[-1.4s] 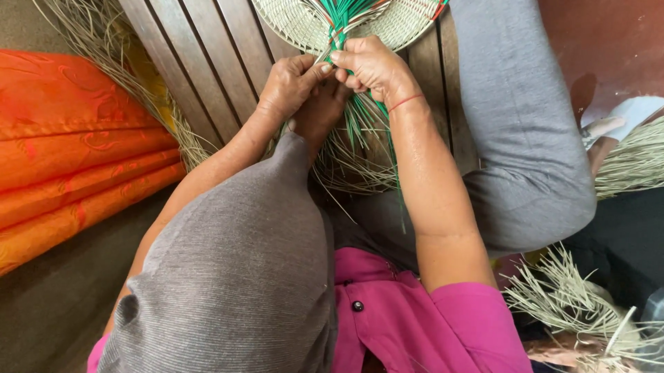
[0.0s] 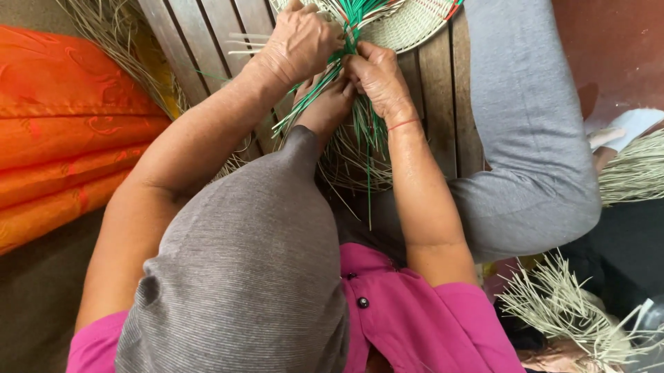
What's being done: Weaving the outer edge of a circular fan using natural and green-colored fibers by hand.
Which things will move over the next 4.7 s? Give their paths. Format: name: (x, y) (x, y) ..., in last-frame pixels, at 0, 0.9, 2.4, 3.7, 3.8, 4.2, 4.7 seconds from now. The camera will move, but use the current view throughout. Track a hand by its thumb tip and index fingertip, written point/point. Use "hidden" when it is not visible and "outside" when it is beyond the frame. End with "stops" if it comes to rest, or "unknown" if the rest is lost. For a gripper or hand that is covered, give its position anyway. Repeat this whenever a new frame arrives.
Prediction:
bunch of green and natural weaving fibers: (349, 52) (349, 46) (349, 45) (358, 45) stops
left hand: (333, 40)/(324, 42) (263, 19)/(253, 15) (310, 61)/(297, 68) (346, 44)/(348, 52) (347, 45)/(348, 51) (343, 43)/(352, 41) (347, 44)/(350, 42)
right hand: (348, 61)/(346, 66) (348, 56)/(351, 66) (344, 60)/(339, 43) (358, 68)/(350, 55) (360, 67)/(353, 61) (357, 63)/(356, 64) (398, 107)/(403, 109)

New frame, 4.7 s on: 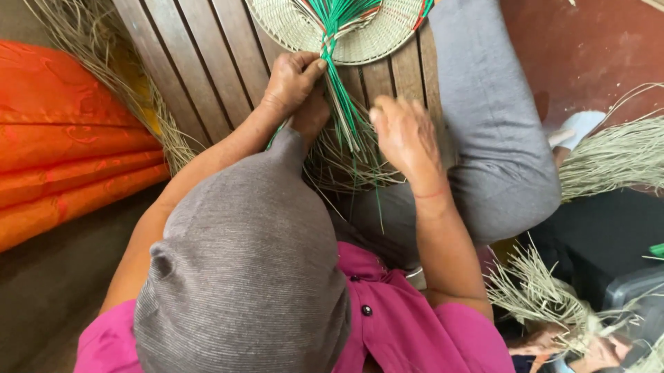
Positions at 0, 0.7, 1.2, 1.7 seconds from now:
bunch of green and natural weaving fibers: (330, 64) (327, 67) (327, 65) (335, 77)
right hand: (371, 119)/(376, 120) (334, 82)/(336, 86) (329, 78)/(327, 91) (313, 39)/(311, 53)

